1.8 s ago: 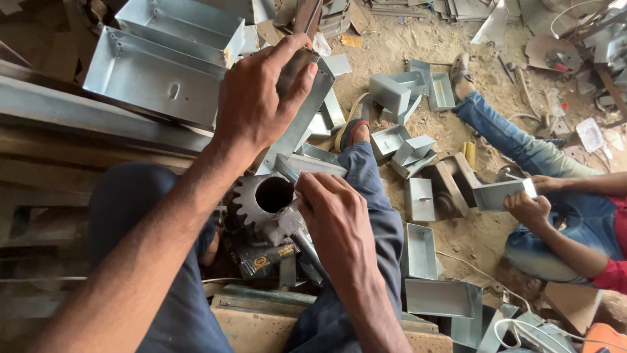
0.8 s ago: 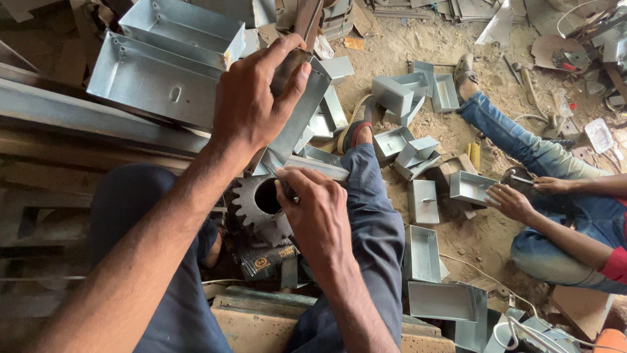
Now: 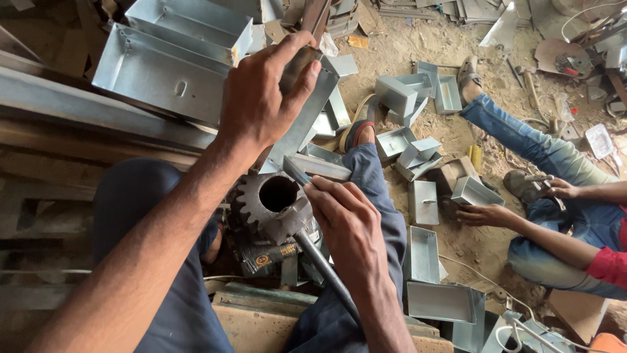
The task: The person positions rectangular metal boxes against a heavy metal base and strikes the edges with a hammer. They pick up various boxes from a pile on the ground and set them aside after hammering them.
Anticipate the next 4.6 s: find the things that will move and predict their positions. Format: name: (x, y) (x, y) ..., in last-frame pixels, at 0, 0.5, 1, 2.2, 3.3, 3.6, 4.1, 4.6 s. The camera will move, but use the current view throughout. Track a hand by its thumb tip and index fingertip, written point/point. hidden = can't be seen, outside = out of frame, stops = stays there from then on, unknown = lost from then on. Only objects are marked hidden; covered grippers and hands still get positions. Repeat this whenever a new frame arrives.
rectangular galvanized metal box: (297, 116) (294, 117) (293, 112) (299, 116) (259, 157) (262, 178) (254, 185) (255, 187)
flat steel file: (299, 175) (289, 171) (284, 164) (301, 172) (344, 217) (339, 204) (311, 179) (306, 175)
left hand: (317, 63)/(309, 37) (324, 71)/(316, 42) (307, 61)/(299, 37) (320, 65)/(312, 37) (297, 133)/(302, 98) (308, 136)/(296, 129) (305, 132)/(295, 132) (301, 133)/(291, 133)
right hand: (309, 206)/(307, 186) (303, 198)/(301, 180) (307, 197)/(294, 175) (327, 204)/(310, 180) (357, 241)/(364, 231) (351, 228)/(357, 218) (313, 190)/(317, 179) (312, 187)/(314, 177)

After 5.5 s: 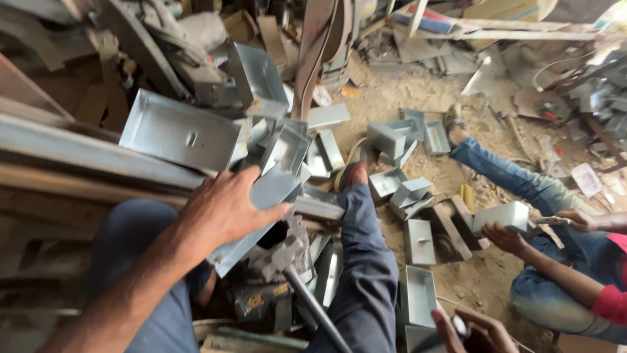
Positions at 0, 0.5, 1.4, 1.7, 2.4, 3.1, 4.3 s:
rectangular galvanized metal box: (257, 218) (257, 216) (251, 204) (246, 195) (282, 211) (283, 209) (278, 202)
steel hammer with dark handle: (297, 282) (297, 282) (294, 285) (309, 284) (374, 215) (345, 184) outside
left hand: (285, 210)/(252, 185) (284, 209)/(259, 186) (263, 194)/(243, 176) (215, 184)/(217, 164) (247, 221)/(242, 187) (247, 227)/(239, 189) (245, 211)/(241, 182)
right hand: (442, 307)/(463, 298) (427, 301)/(441, 293) (308, 311)/(324, 281) (314, 303)/(311, 298) (380, 247)/(404, 210) (355, 229)/(369, 172) outside/(490, 350)

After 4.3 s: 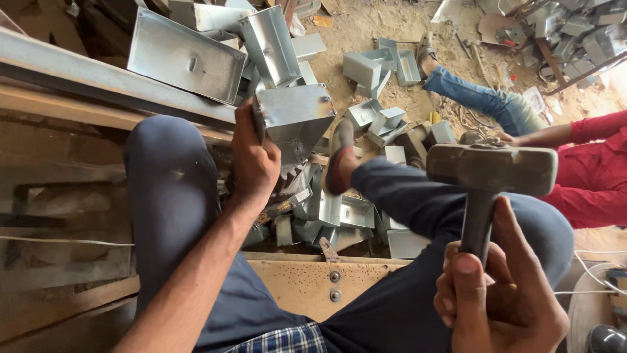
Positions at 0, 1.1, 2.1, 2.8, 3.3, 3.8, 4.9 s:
rectangular galvanized metal box: (294, 118) (288, 127) (293, 129) (294, 130) (295, 128) (294, 128) (274, 133)
steel hammer with dark handle: (480, 216) (522, 190) (424, 60) (389, 59) (370, 50) (379, 58) (413, 49)
left hand: (261, 129)/(256, 96) (263, 125)/(255, 100) (262, 144)/(255, 108) (275, 130)/(260, 109) (266, 143)/(257, 105) (263, 145)/(256, 107) (276, 123)/(271, 114)
right hand: (466, 253)/(505, 209) (479, 232)/(523, 188) (414, 126)/(435, 69) (389, 127)/(400, 72) (381, 107)/(383, 45) (379, 117)/(383, 59) (403, 115)/(418, 62)

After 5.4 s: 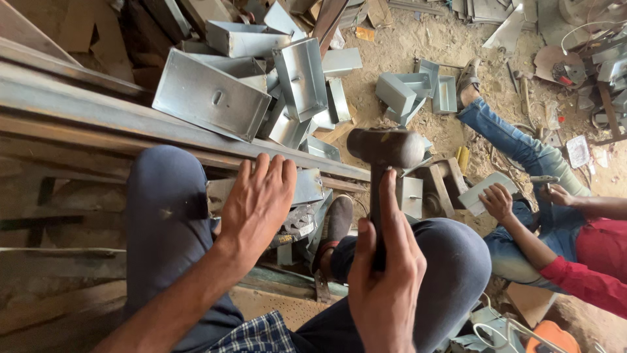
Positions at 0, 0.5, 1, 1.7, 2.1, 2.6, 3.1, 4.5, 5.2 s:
rectangular galvanized metal box: (274, 190) (273, 188) (268, 194) (283, 183) (271, 184) (295, 196) (295, 198) (243, 229) (278, 171)
steel hammer with dark handle: (379, 184) (352, 209) (353, 233) (390, 226) (449, 238) (431, 243) (429, 248) (428, 244) (413, 244)
left hand: (278, 180)/(276, 168) (278, 178)/(275, 173) (273, 192)/(272, 161) (277, 178)/(270, 148) (288, 184)/(265, 153) (309, 208)/(286, 153) (313, 220)/(283, 158) (207, 222)/(286, 176) (286, 210)/(276, 140)
right hand: (370, 226)/(390, 177) (348, 242)/(362, 195) (346, 265)/(368, 221) (369, 265)/(407, 223) (423, 271)/(470, 235) (416, 276)/(447, 240) (413, 278)/(443, 244) (408, 272)/(450, 243) (399, 272)/(434, 238)

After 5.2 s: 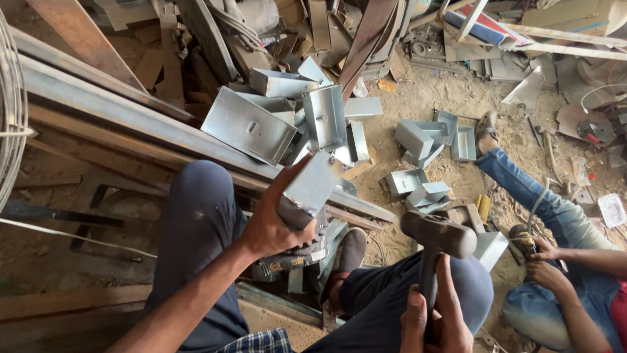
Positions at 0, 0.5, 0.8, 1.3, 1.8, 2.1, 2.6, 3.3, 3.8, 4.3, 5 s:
rectangular galvanized metal box: (310, 190) (312, 197) (312, 197) (304, 203) (307, 200) (309, 198) (307, 192) (307, 190) (305, 190) (307, 189) (296, 223)
steel hammer with dark handle: (430, 265) (386, 251) (352, 247) (347, 231) (351, 238) (351, 227) (481, 199) (404, 172) (393, 177) (353, 188) (374, 217)
left hand: (314, 225)/(310, 163) (317, 228)/(311, 165) (320, 240)/(308, 168) (319, 239)/(305, 167) (321, 241)/(307, 168) (313, 223)/(307, 172) (283, 193)/(281, 174) (279, 195)/(275, 172) (278, 199)/(275, 175) (278, 194)/(276, 173) (277, 196)/(284, 192)
right hand: (417, 291)/(450, 261) (383, 282)/(402, 243) (351, 276)/(362, 236) (346, 258)/(358, 214) (345, 257)/(348, 226) (351, 260)/(367, 219) (452, 241)/(512, 193) (392, 212)/(417, 166) (380, 211)/(403, 170) (353, 218)/(368, 177) (358, 242)/(366, 223)

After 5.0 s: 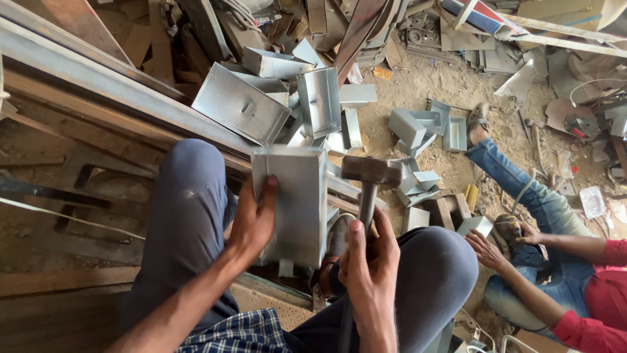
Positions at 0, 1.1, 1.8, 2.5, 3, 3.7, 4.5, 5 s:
rectangular galvanized metal box: (290, 204) (306, 174) (308, 164) (296, 176) (306, 180) (304, 178) (304, 179) (298, 181)
steel hammer with dark handle: (368, 198) (387, 196) (400, 200) (373, 208) (376, 219) (332, 206) (327, 209) (320, 196)
left hand: (272, 177)/(279, 174) (275, 177)/(281, 155) (279, 166)/(281, 149) (269, 175)/(267, 164) (276, 186)/(272, 165) stops
right hand: (352, 222)/(360, 205) (382, 227)/(394, 180) (372, 225)/(388, 206) (361, 234)/(389, 201) (369, 260)/(389, 214) (342, 248)/(351, 198) (334, 251)/(343, 202) (325, 233)/(327, 186)

